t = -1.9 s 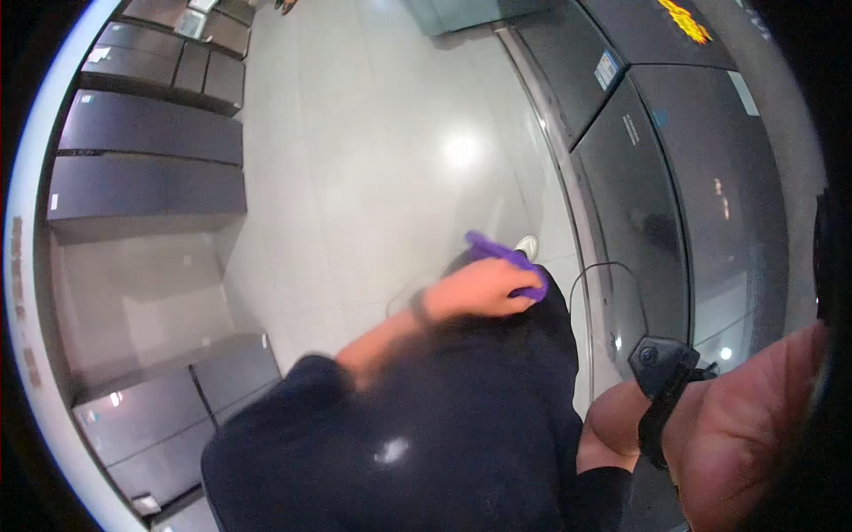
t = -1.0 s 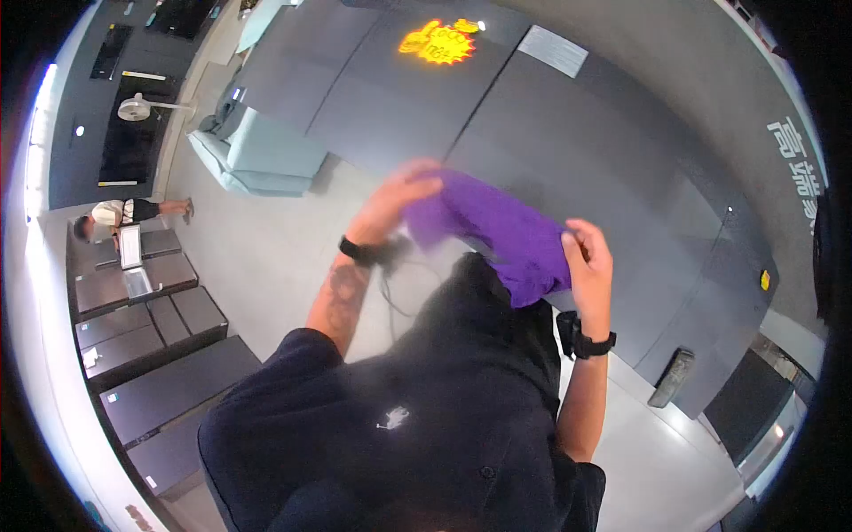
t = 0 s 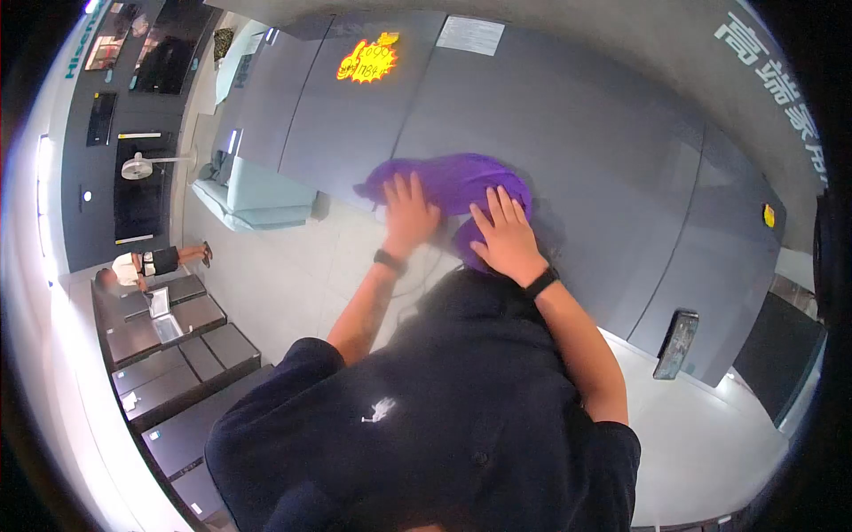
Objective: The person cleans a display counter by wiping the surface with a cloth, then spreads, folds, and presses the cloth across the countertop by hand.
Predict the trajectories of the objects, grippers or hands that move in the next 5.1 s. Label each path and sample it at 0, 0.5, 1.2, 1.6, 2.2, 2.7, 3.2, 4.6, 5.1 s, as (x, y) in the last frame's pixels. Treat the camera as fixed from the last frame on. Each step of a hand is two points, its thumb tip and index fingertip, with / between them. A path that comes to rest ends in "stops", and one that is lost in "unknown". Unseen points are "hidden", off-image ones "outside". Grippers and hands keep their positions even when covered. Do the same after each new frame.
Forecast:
purple cloth: (455, 186) (459, 166) (474, 173) (478, 197) (473, 181) (477, 185) (470, 168) (485, 170) (486, 190)
left hand: (432, 206)/(412, 173) (444, 182)/(423, 146) (457, 195)/(440, 160) (452, 217)/(440, 182) (447, 205)/(437, 165) (459, 207)/(435, 167) (450, 195)/(436, 161) (460, 195)/(448, 151) (464, 214)/(455, 170)
right hand: (477, 235)/(474, 201) (485, 204)/(483, 174) (510, 212)/(500, 194) (521, 229)/(507, 209) (503, 206)/(502, 195) (506, 214)/(504, 204) (496, 193)/(494, 184) (504, 200)/(505, 187) (501, 226)/(504, 212)

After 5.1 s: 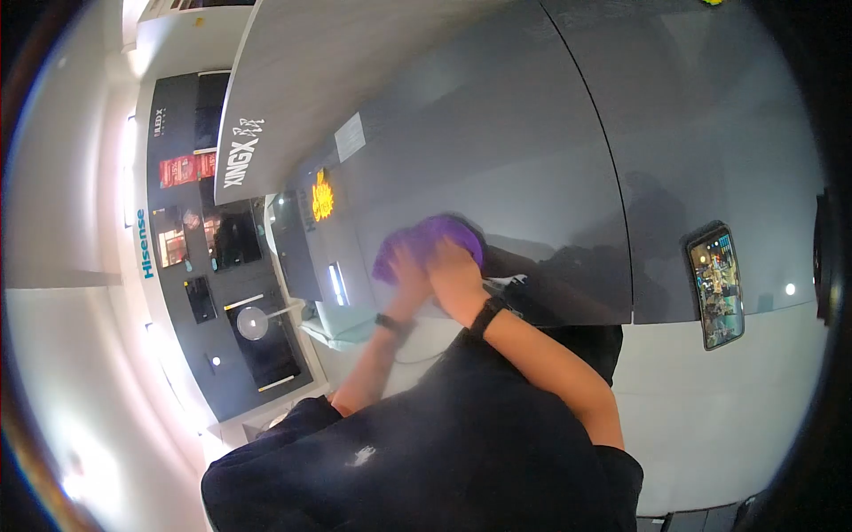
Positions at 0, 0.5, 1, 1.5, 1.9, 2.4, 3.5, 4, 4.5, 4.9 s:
purple cloth: (429, 247) (433, 250) (424, 225) (432, 236) (438, 247) (434, 225) (446, 248) (447, 252) (433, 261) (423, 235)
left hand: (439, 272)/(411, 242) (443, 282)/(418, 253) (438, 252)/(416, 225) (445, 263)/(423, 231) (449, 277)/(422, 245) (446, 258)/(424, 223) (447, 267)/(421, 232) (438, 279)/(418, 239) (418, 276)/(404, 247) (413, 240)/(394, 214)
right hand: (436, 275)/(436, 261) (440, 276)/(438, 264) (432, 248)/(432, 241) (438, 263)/(439, 252) (447, 274)/(447, 263) (441, 257)/(441, 243) (703, 337)/(734, 331) (636, 314)/(653, 295) (464, 286)/(450, 266) (454, 259)/(446, 242)

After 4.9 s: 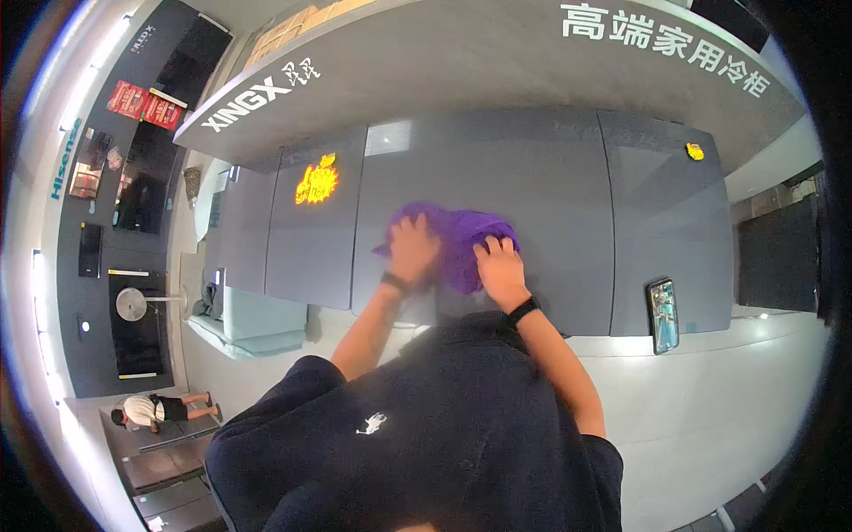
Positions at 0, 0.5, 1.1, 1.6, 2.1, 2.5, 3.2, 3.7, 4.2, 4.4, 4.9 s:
purple cloth: (453, 242) (447, 228) (442, 226) (439, 261) (437, 268) (436, 280) (435, 285) (429, 266) (424, 276) (425, 273) (433, 274)
left hand: (432, 246)/(421, 218) (428, 242)/(420, 212) (427, 245)/(419, 219) (416, 267)/(411, 238) (415, 273)/(412, 243) (411, 287)/(412, 256) (408, 288)/(403, 263) (387, 267)/(388, 255) (389, 284)/(385, 264) stops
right hand: (483, 267)/(479, 252) (472, 258)/(469, 234) (468, 246)/(464, 227) (465, 280)/(463, 261) (462, 288)/(456, 270) (462, 305)/(454, 288) (480, 307)/(480, 290) (478, 306)/(474, 280) (184, 412)/(157, 377) (154, 423)/(117, 388) unknown

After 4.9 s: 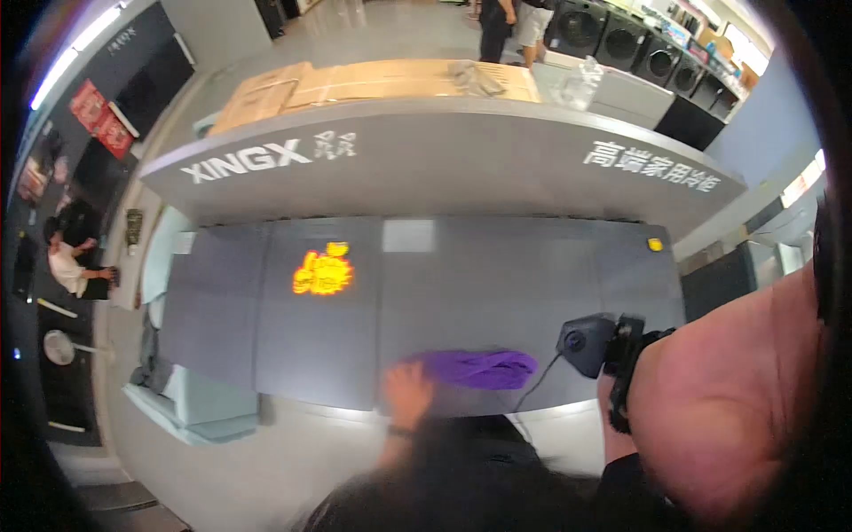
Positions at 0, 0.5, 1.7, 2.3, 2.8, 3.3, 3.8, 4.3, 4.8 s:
purple cloth: (466, 370) (440, 368) (304, 361) (287, 362) (239, 306) (251, 252) (242, 303) (244, 313) (276, 356)
left hand: (420, 386)/(414, 367) (403, 381)/(397, 361) (307, 369)/(284, 351) (287, 368)/(269, 351) (240, 316)/(226, 298) (244, 254)/(237, 241) (236, 314)/(234, 310) (243, 318)/(240, 310) (268, 365)/(260, 354)

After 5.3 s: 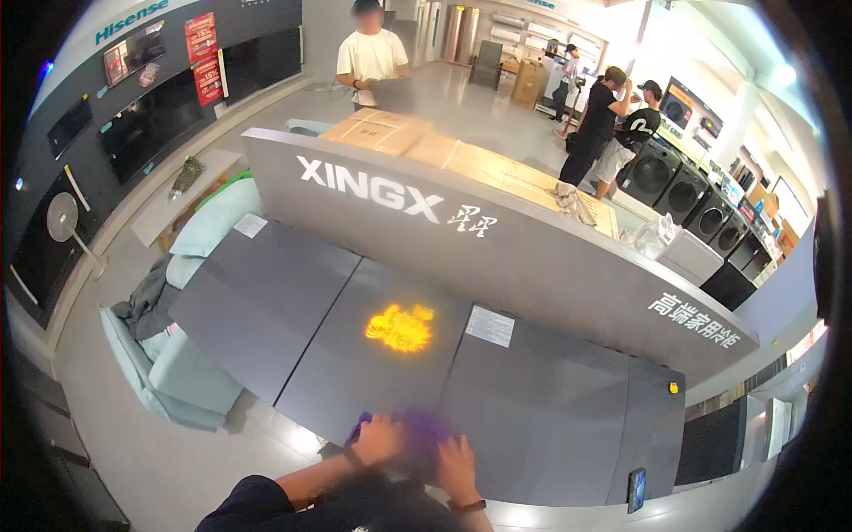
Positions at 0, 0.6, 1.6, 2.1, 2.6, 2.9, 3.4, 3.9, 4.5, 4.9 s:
purple cloth: (413, 434) (432, 416) (434, 420) (444, 411) (433, 422) (442, 422) (430, 430) (437, 422) (441, 420) (461, 378)
left hand: (401, 438)/(395, 428) (409, 423)/(414, 404) (417, 435)/(421, 422) (422, 433)/(439, 412) (417, 408)/(425, 405) (414, 414)/(417, 406) (412, 426)/(413, 411) (407, 422)/(417, 403) (406, 432)/(428, 422) (444, 391)/(445, 373)
right hand: (440, 460)/(439, 443) (456, 439)/(459, 418) (440, 436)/(445, 417) (447, 426)/(451, 409) (460, 436)/(462, 420) (471, 442)/(475, 424) (462, 446)/(467, 428) (462, 443)/(476, 422) (460, 441)/(463, 426) (467, 398)/(476, 385)

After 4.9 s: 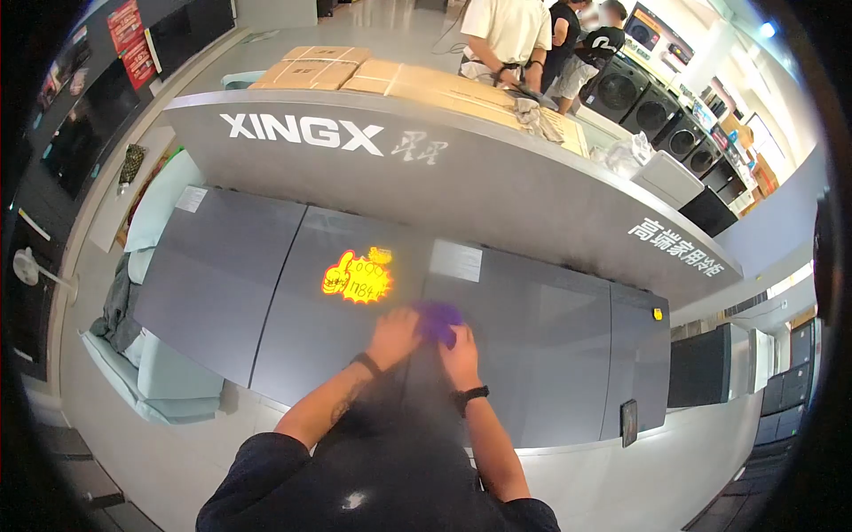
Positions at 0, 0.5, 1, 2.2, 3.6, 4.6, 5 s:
purple cloth: (431, 323) (425, 350) (434, 326) (443, 254) (394, 390) (431, 390) (485, 387)
left hand: (416, 340)/(413, 321) (408, 380)/(407, 360) (413, 336)/(417, 314) (431, 266)/(429, 257) (375, 397)/(380, 375) (411, 401)/(424, 372) (471, 404)/(478, 377)
right hand: (441, 344)/(449, 329) (438, 371)/(447, 349) (445, 339)/(446, 315) (449, 262)/(451, 258) (404, 400)/(413, 383) (441, 402)/(448, 382) (483, 406)/(489, 381)

